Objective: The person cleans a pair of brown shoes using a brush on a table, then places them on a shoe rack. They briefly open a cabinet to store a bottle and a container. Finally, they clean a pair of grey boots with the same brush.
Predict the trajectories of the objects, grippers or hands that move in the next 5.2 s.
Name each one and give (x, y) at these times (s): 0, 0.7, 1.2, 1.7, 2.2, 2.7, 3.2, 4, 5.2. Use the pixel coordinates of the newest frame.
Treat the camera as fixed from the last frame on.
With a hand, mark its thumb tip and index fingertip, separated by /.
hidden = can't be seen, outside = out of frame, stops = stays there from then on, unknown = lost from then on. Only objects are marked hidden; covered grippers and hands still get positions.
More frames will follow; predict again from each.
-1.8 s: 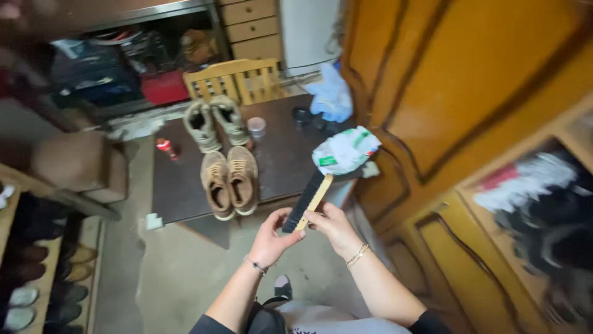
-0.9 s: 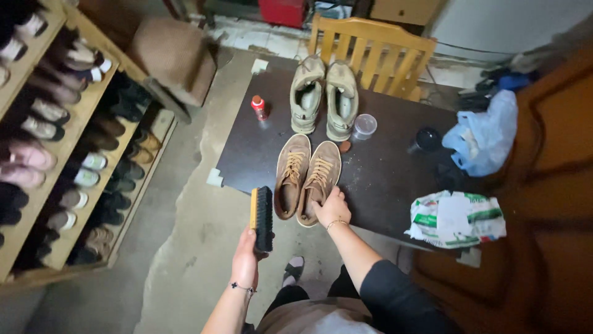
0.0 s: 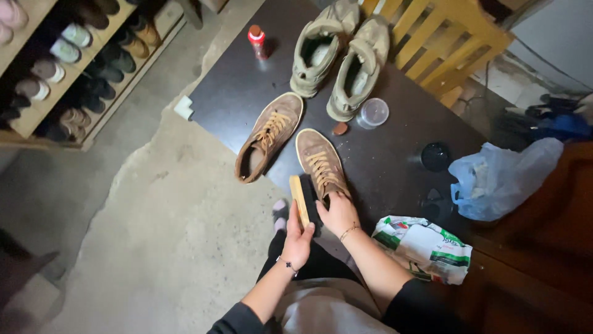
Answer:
wooden shoe brush: (303, 203) (316, 208) (301, 160) (299, 169) (300, 174) (305, 192) (306, 195) (296, 169) (277, 179)
brown lace-up sneaker: (322, 170) (327, 168) (322, 167) (317, 171) (317, 171) (316, 171) (314, 170) (312, 169) (322, 195)
left hand: (312, 224)/(293, 200) (328, 236)/(319, 210) (311, 186)/(304, 162) (309, 193)/(301, 172) (310, 196)/(301, 176) (315, 217)/(308, 194) (317, 221)/(308, 197) (304, 193)/(299, 174) (283, 201)/(275, 179)
right hand: (316, 202)/(328, 199) (334, 195)/(348, 188) (321, 194)/(332, 176) (323, 188)/(330, 172) (323, 188)/(330, 173) (320, 189)/(330, 173) (319, 188)/(328, 173) (317, 187)/(326, 172) (347, 225)/(360, 189)

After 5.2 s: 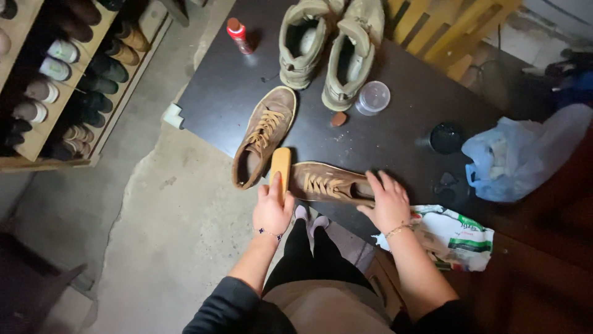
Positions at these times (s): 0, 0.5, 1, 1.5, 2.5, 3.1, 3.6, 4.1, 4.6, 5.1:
wooden shoe brush: (280, 173) (290, 171) (290, 168) (287, 165) (324, 171) (295, 170) (249, 174) (251, 174) (312, 157) (304, 161)
brown lace-up sneaker: (329, 184) (331, 179) (325, 180) (326, 179) (333, 182) (326, 184) (324, 184) (327, 176) (341, 195) (338, 198)
left hand: (289, 195)/(278, 174) (293, 195)/(286, 172) (298, 192)/(289, 169) (295, 185)/(287, 165) (328, 185)/(326, 169) (301, 184)/(293, 170) (254, 192)/(244, 176) (257, 193)/(246, 175) (312, 173)/(309, 157) (301, 178)/(301, 160)
right hand: (359, 211)/(368, 173) (355, 200)/(363, 182) (352, 199)/(358, 182) (349, 199)/(358, 181) (347, 204)/(390, 176) (346, 202)/(379, 175) (358, 197)/(367, 173) (361, 186)/(367, 184) (345, 194)/(342, 194) (354, 196)/(349, 198)

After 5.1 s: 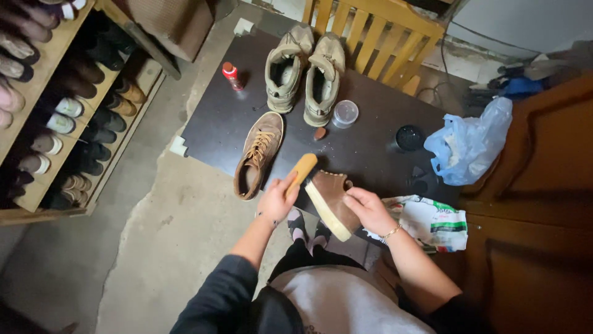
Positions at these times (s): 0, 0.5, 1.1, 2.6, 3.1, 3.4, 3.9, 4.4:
wooden shoe brush: (298, 174) (306, 176) (326, 169) (317, 173) (303, 175) (361, 159) (281, 184) (229, 201)
brown lace-up sneaker: (333, 202) (335, 198) (307, 169) (349, 150) (353, 161) (338, 161) (351, 161) (337, 165)
left hand: (298, 189)/(295, 174) (306, 188)/(304, 176) (329, 200)/(325, 175) (310, 190)/(316, 178) (303, 199)/(308, 183) (358, 186)/(355, 166) (292, 204)/(279, 187) (247, 218)/(225, 205)
right hand: (347, 198)/(342, 201) (346, 189)/(342, 188) (329, 156)/(325, 154) (368, 157)/(367, 153) (384, 165)/(379, 169) (372, 174)/(374, 177) (381, 170)/(375, 163) (326, 180)/(329, 180)

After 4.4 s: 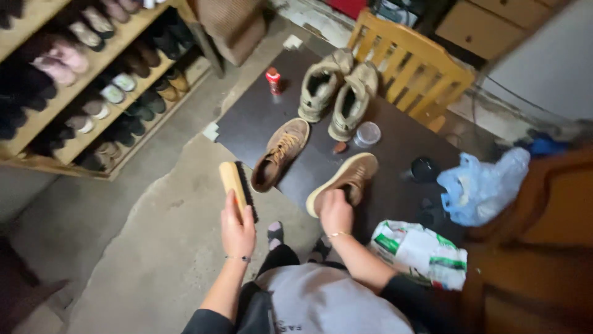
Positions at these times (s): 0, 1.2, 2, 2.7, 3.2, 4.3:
wooden shoe brush: (236, 190) (187, 167) (237, 151) (232, 147) (244, 159) (265, 144)
brown lace-up sneaker: (343, 184) (335, 196) stops
brown lace-up sneaker: (281, 153) (272, 159) (248, 151) (247, 147) (254, 133) (251, 129)
left hand: (248, 210)/(232, 192) (190, 187)/(182, 166) (239, 168)/(239, 151) (238, 163)/(236, 149) (245, 175)/(246, 157) (257, 157)/(252, 153)
right hand: (329, 194)/(332, 196) (251, 184)/(260, 180) (251, 188)/(253, 176) (247, 189)/(251, 179) (258, 173)/(281, 153) (262, 175)/(280, 157)

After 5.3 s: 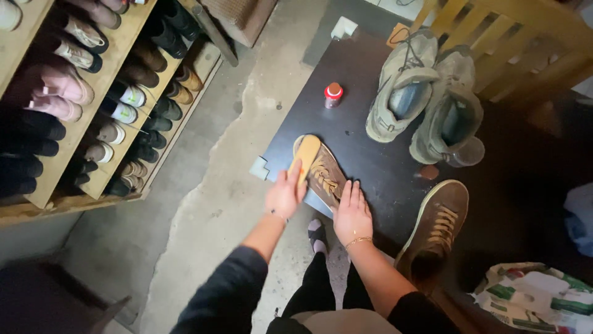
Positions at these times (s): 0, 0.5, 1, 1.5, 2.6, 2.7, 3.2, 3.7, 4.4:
wooden shoe brush: (304, 160) (301, 162) (296, 163) (294, 163) (318, 238) (307, 219) (347, 246) (356, 258) (296, 207)
brown lace-up sneaker: (323, 175) (323, 176) (322, 175) (324, 175) (328, 185) (329, 188) (331, 187) (334, 192) (327, 174)
left hand: (304, 182)/(299, 160) (303, 184)/(297, 162) (303, 185)/(293, 164) (303, 183)/(289, 168) (330, 259)/(316, 242) (322, 236)/(306, 223) (364, 264)/(342, 249) (374, 277)/(351, 258) (308, 231)/(289, 212)
right hand: (333, 209)/(350, 183) (333, 210)/(350, 183) (333, 210)/(349, 183) (335, 209)/(350, 182) (353, 228)/(353, 201) (355, 229)/(355, 201) (360, 231)/(357, 204) (363, 233)/(363, 207) (360, 193)/(346, 202)

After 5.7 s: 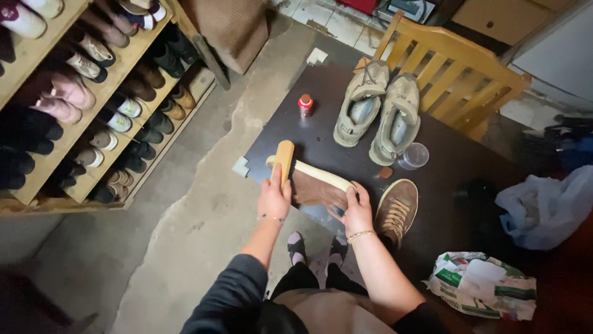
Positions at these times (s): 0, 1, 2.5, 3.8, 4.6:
wooden shoe brush: (282, 165) (332, 191) (331, 204) (292, 203) (302, 189)
brown lace-up sneaker: (314, 186) (307, 179) (315, 178) (311, 181) (298, 183)
left hand: (290, 184)/(281, 167) (331, 217)/(326, 193) (328, 225)/(324, 202) (311, 220)/(289, 202) (317, 215)/(304, 196)
right hand: (349, 185)/(352, 180) (357, 187)/(358, 186) (355, 195)/(343, 204) (310, 189)/(308, 193) (318, 169)/(317, 177)

